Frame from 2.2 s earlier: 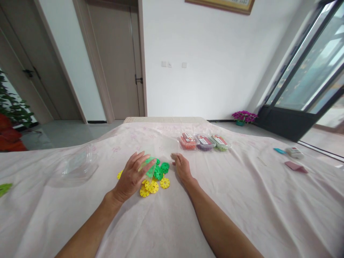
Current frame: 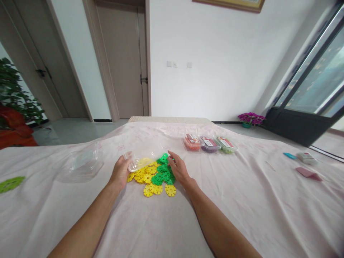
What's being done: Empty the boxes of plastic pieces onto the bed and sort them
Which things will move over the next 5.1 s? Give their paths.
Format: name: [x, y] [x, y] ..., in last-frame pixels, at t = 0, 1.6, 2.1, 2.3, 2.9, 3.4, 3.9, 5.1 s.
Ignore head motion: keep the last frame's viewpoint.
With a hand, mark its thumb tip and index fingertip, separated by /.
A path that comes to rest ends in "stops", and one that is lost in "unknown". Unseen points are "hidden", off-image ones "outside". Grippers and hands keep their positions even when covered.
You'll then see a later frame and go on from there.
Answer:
clear plastic box: [142, 161] [112, 149] [116, 145] stops
clear plastic lid: [146, 157] [113, 147] hidden hidden hidden hidden hidden hidden
green plastic snowflake pieces: [163, 172] [164, 170] [164, 169] [163, 170] [170, 170] [169, 167] [168, 170] [169, 167]
yellow plastic snowflake pieces: [146, 176] [146, 176] [146, 173] [151, 173] [159, 171] [160, 171] [162, 173] [161, 178]
left hand: [134, 159]/[132, 153] [105, 154]/[105, 156] [136, 166]/[134, 162] [156, 171]/[150, 161] [163, 165]/[164, 157] [164, 172]/[166, 163] [153, 157]/[151, 151] [159, 164]/[160, 163]
right hand: [170, 159]/[168, 152] [175, 163]/[169, 160] [163, 167]/[163, 159] [162, 165]/[160, 159] [182, 154]/[178, 152] [174, 156]/[167, 155] [172, 157]/[168, 154] [197, 141]/[198, 145]

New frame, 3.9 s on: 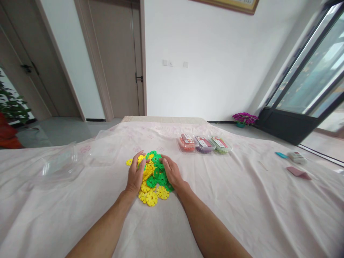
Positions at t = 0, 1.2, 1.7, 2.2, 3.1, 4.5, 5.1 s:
green plastic snowflake pieces: [160, 173] [162, 185] stops
yellow plastic snowflake pieces: [148, 180] [147, 186] [144, 195] stops
clear box for orange pieces: [187, 144] [186, 144] [176, 148] [161, 166] [153, 167] [155, 168] [148, 161]
labelled lid of orange-piece box: [187, 139] [186, 139] [176, 143] [161, 160] [155, 160] [157, 155] [162, 150]
orange plastic gear pieces: [187, 145] [185, 146] [176, 149] [161, 166] [154, 167] [157, 170] [151, 161]
left hand: [144, 159]/[143, 153] [151, 166]/[152, 165] [148, 163]/[148, 158] [154, 170]/[143, 151] [158, 171]/[155, 157] [158, 170]/[158, 157] [154, 167]/[140, 150]
right hand: [164, 159]/[160, 156] [192, 142]/[192, 146] [186, 149]/[190, 151] [176, 159]/[178, 161] [149, 164]/[150, 151] [162, 160]/[163, 165] [168, 167]/[162, 160]

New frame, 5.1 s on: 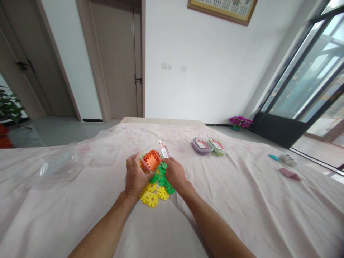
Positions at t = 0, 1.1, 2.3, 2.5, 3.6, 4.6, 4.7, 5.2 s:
clear box for orange pieces: [150, 161] [149, 162] [142, 159] [142, 159] [142, 160] [143, 163] [144, 163] [147, 161]
labelled lid of orange-piece box: [163, 150] [169, 152] [171, 153] [172, 153] [185, 146] [155, 158] [150, 157] [146, 157]
orange plastic gear pieces: [151, 161] [165, 166] [171, 176] stops
left hand: [154, 167]/[142, 151] [148, 166]/[158, 159] [146, 163]/[128, 150] [140, 159]/[127, 151] [134, 157]/[131, 154] [138, 159]/[133, 152] [134, 157]/[129, 152] [138, 155]/[139, 154]
right hand: [169, 167]/[162, 161] [177, 163]/[173, 158] [178, 161]/[177, 161] [180, 160]/[179, 159] [195, 152]/[192, 152] [169, 155]/[168, 155] [165, 157]/[164, 156] [185, 150]/[181, 150]

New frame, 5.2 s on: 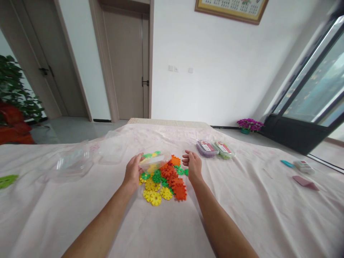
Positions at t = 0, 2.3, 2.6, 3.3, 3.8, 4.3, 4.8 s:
green plastic snowflake pieces: [158, 177] [158, 177] [158, 177] [161, 158] [155, 176] [156, 178] [164, 185]
yellow plastic snowflake pieces: [152, 191] [152, 191] [152, 191] [151, 181] [152, 189] [156, 195] [156, 195]
clear box for orange pieces: [151, 161] hidden [43, 181] stops
orange plastic gear pieces: [174, 177] [174, 177] [174, 177] [169, 166] [162, 163] [167, 162] [178, 162]
right hand: [189, 152]/[186, 152] [189, 160]/[187, 158] [193, 160]/[190, 158] [180, 161]/[180, 156] [162, 177]/[163, 160] [171, 165]/[171, 155] [169, 166]/[167, 162]

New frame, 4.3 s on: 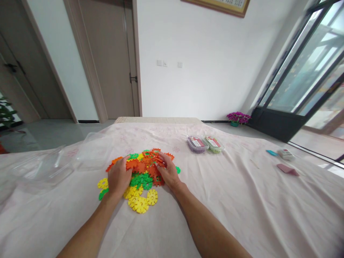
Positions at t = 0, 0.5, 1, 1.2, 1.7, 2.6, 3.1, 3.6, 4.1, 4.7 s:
green plastic snowflake pieces: [142, 181] [144, 194] stops
orange plastic gear pieces: [145, 166] [150, 168] [156, 168] [128, 168] stops
clear box for purple pieces: [197, 145] [197, 145] [197, 145] [197, 145] [195, 144] [155, 163] [154, 165] [152, 164] [160, 163] [160, 165]
labelled lid of purple-piece box: [197, 142] [197, 142] [197, 142] [197, 142] [195, 140] [155, 158] [154, 161] [153, 160] [161, 157] [162, 158]
purple plastic gear pieces: [197, 148] [197, 148] [197, 148] [197, 148] [193, 146] [154, 167] [152, 169] [150, 168] [158, 167] [157, 169]
left hand: [129, 166]/[130, 157] [143, 168]/[144, 154] [144, 171]/[145, 162] [143, 171]/[145, 161] [144, 170]/[145, 162] [147, 171]/[143, 156] [152, 178]/[139, 156] [148, 173]/[140, 157] [151, 176]/[153, 168] [154, 174]/[153, 164]
right hand: [158, 165]/[158, 154] [156, 166]/[154, 162] [181, 154]/[179, 149] [188, 153]/[186, 145] [200, 149]/[196, 148] [162, 173]/[159, 165] [157, 177]/[156, 170] [160, 176]/[154, 168] [154, 174]/[156, 169] [162, 168]/[162, 171]

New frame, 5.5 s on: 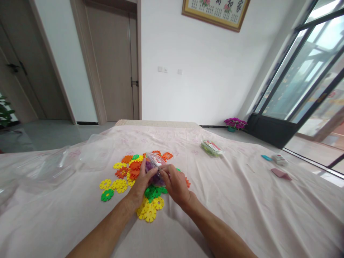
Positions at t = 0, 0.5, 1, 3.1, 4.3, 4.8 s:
orange plastic gear pieces: [136, 167] [136, 167] [136, 167] [136, 167] [136, 167] [148, 158]
clear box for purple pieces: [155, 171] [156, 171] [149, 166] [148, 164] hidden [129, 143]
labelled lid of purple-piece box: [156, 161] [156, 159] [176, 151] [150, 158] hidden [129, 141]
purple plastic gear pieces: [154, 172] [157, 172] [148, 165] [161, 184] [161, 184] [163, 182]
left hand: [156, 166]/[147, 158] [156, 171]/[148, 159] [139, 163]/[136, 153] [144, 158]/[144, 159] unknown
right hand: [162, 172]/[160, 174] [164, 167]/[163, 169] [191, 148]/[191, 153] [169, 156]/[166, 162] [186, 161]/[184, 160] [167, 188]/[164, 166]

